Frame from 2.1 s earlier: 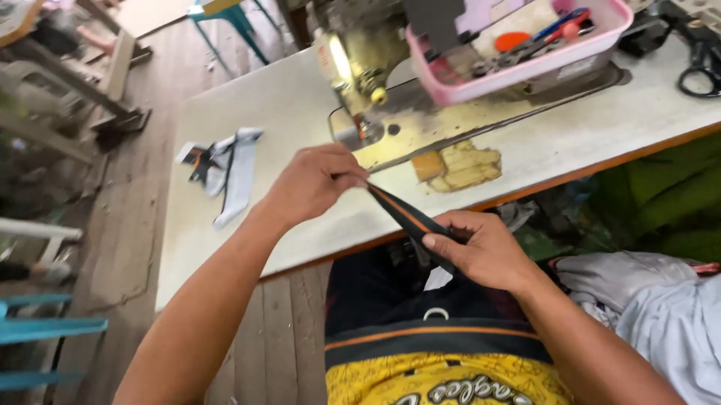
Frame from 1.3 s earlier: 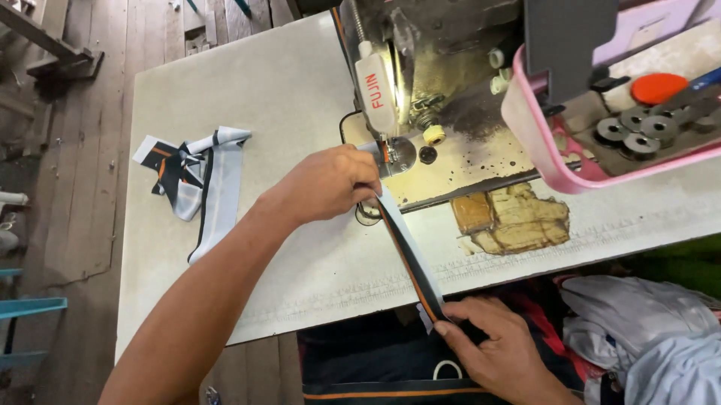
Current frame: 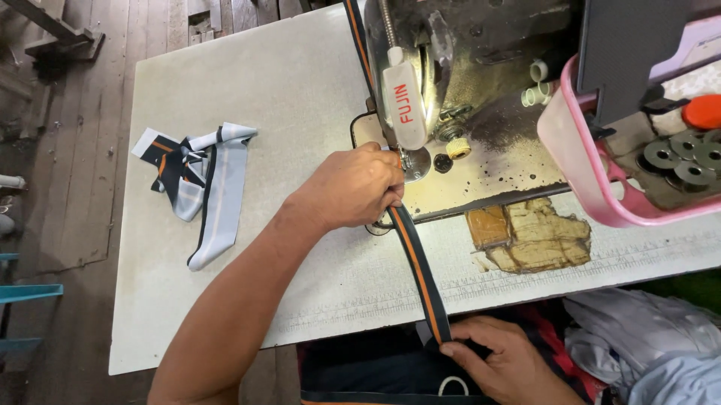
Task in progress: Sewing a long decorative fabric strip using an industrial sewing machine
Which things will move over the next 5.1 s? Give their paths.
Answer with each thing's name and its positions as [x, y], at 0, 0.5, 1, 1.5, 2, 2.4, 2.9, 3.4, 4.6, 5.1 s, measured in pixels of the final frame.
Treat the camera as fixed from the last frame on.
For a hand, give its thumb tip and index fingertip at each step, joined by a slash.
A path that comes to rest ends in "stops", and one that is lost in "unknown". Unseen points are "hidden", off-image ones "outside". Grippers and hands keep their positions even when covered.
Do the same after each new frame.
dark fabric strip with orange stripe: [419, 270] [424, 264] [420, 253] [419, 246] [419, 240] [419, 242] [418, 244] [415, 239] stops
left hand: [395, 196]/[387, 205] [412, 196]/[406, 205] [391, 184]/[379, 187] [407, 203]/[404, 204] [388, 196]/[383, 185] [403, 217]/[401, 199] [401, 231]/[401, 203] [385, 208]/[392, 189] [405, 228]/[404, 187] [406, 222]/[404, 187]
right hand: [444, 346]/[441, 339] [442, 244]/[430, 231] [428, 232]/[414, 218] [430, 223]/[411, 212] [428, 222]/[413, 212] [429, 223]/[411, 210] [433, 231]/[414, 210] [431, 230]/[413, 212] [431, 228]/[416, 195] [433, 229]/[417, 195]

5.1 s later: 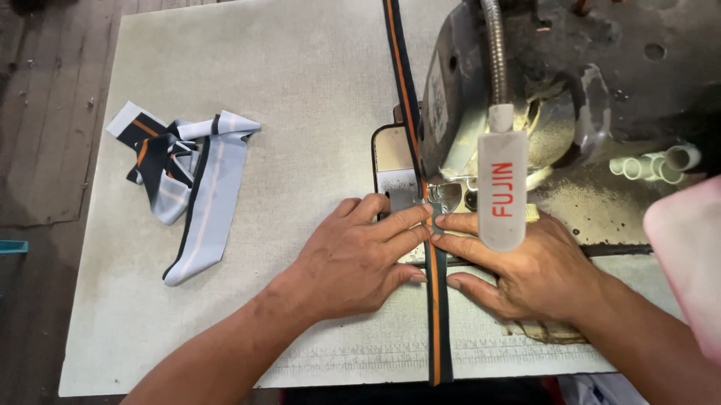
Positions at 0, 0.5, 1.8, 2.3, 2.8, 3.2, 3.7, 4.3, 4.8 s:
dark fabric strip with orange stripe: [437, 290] [435, 289] [434, 285] [437, 289] [425, 275] [438, 317] [439, 320] [444, 331] [444, 330]
left hand: [427, 275]/[428, 229] [421, 268]/[424, 224] [417, 253]/[426, 210] [409, 250]/[428, 210] unknown
right hand: [454, 279]/[441, 237] [449, 274]/[435, 232] [448, 275]/[432, 218] outside/[348, 402] [443, 387]/[440, 348] outside outside outside outside

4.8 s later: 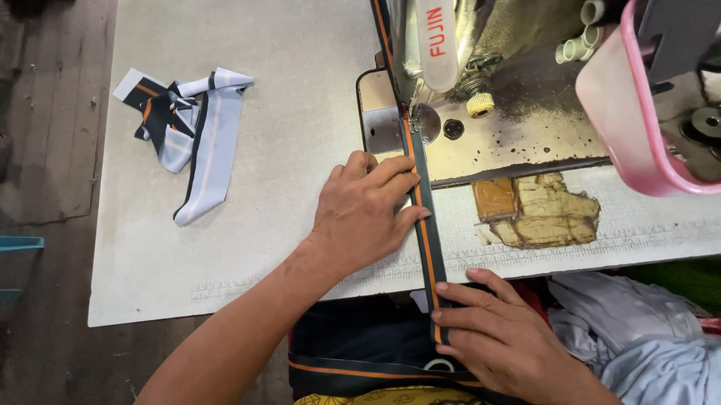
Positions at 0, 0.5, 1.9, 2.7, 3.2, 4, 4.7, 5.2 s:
dark fabric strip with orange stripe: [426, 231] [417, 216] [418, 198] [425, 246] [419, 240] [422, 237] [421, 230] [414, 216]
left hand: [427, 212]/[415, 177] [421, 208]/[410, 168] [390, 125]/[397, 99] [411, 216]/[423, 190] [411, 219]/[414, 198] [406, 211]/[415, 198] [430, 235]/[413, 187] [423, 236]/[406, 185]
right hand: [434, 348]/[442, 342] [421, 336]/[427, 323] [459, 323]/[458, 299] [432, 370]/[450, 368] [435, 353]/[441, 332] [454, 374]/[467, 367] [429, 362]/[432, 358] [433, 357]/[434, 359]

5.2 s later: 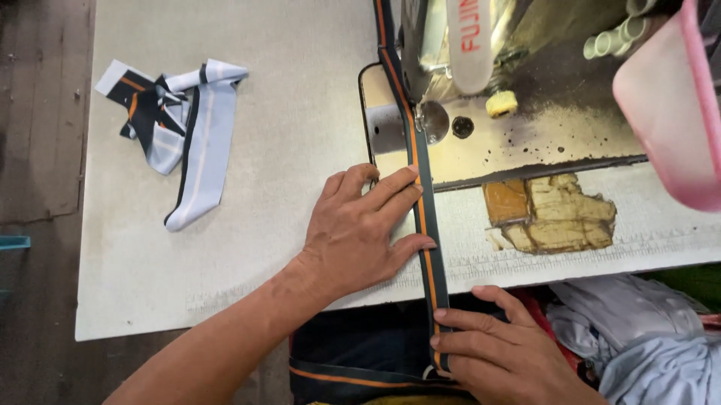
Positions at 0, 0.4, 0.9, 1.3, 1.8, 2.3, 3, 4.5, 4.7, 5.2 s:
dark fabric strip with orange stripe: [425, 219] [424, 191] [423, 167] [431, 171] [428, 195] [439, 232] [432, 235] [426, 165] [428, 167] [435, 163]
left hand: [434, 241]/[417, 187] [429, 200]/[415, 145] [427, 156]/[415, 110] [422, 139]/[414, 105] [392, 138]/[398, 108] [427, 223]/[430, 189] [441, 248]/[425, 207] [428, 179]/[416, 129] [426, 163]/[416, 115] [401, 133]/[408, 104]
right hand: [446, 369]/[446, 370] [434, 320]/[438, 312] [429, 273]/[438, 268] [456, 279]/[459, 274] [449, 313]/[464, 281] [452, 399]/[470, 402] [444, 393]/[464, 389] [426, 313]/[439, 311] [426, 291]/[434, 285] [453, 295]/[481, 296]

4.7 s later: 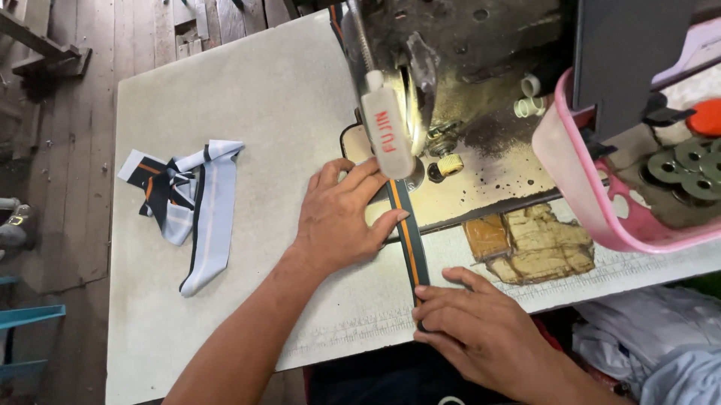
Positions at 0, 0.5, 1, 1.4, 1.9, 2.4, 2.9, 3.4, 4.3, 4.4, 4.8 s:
dark fabric strip with orange stripe: [403, 219] [407, 216] [412, 245] [415, 260] [422, 260] [412, 257] [401, 228] [403, 229] [410, 247] [410, 247] [415, 244]
left hand: [403, 215]/[390, 172] [376, 192]/[380, 165] [399, 266]/[403, 237] [423, 276]/[409, 236] [430, 279]/[413, 237] [425, 278]/[405, 235] [411, 246]/[394, 200] [394, 227]/[389, 189] [415, 353]/[424, 354] [412, 347]/[422, 352] [414, 340]/[416, 336]
right hand: [414, 336]/[419, 330] [439, 338]/[464, 337] [457, 394]/[462, 357] outside outside outside [430, 381]/[432, 377] [423, 357]/[425, 349] [438, 372]/[454, 348] [439, 362]/[453, 335] [433, 317]/[447, 293]

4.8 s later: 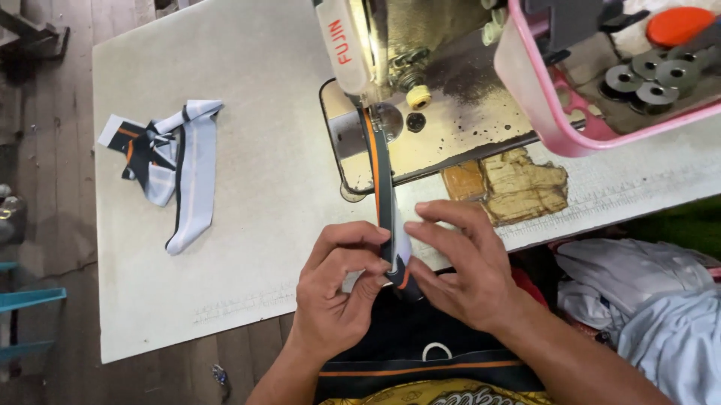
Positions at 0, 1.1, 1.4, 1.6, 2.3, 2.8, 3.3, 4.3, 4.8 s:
dark fabric strip with orange stripe: [381, 180] [380, 196] [376, 194] [376, 193] [377, 198] [370, 182] [374, 183] [375, 174] [376, 160]
left hand: [378, 267]/[381, 265] [372, 289]/[371, 274] [393, 300]/[403, 287] [384, 303]/[406, 288] [386, 302]/[408, 289] [389, 304]/[404, 295] [421, 360]/[424, 384] [392, 224]/[375, 176] [391, 216]/[376, 163]
right hand: [403, 254]/[413, 225] [423, 310]/[414, 306] [421, 323]/[415, 315] [422, 327]/[417, 321] [423, 315]/[421, 288] [421, 329]/[416, 321] [411, 329]/[409, 330] [403, 328]/[403, 330] [397, 304]/[390, 307]

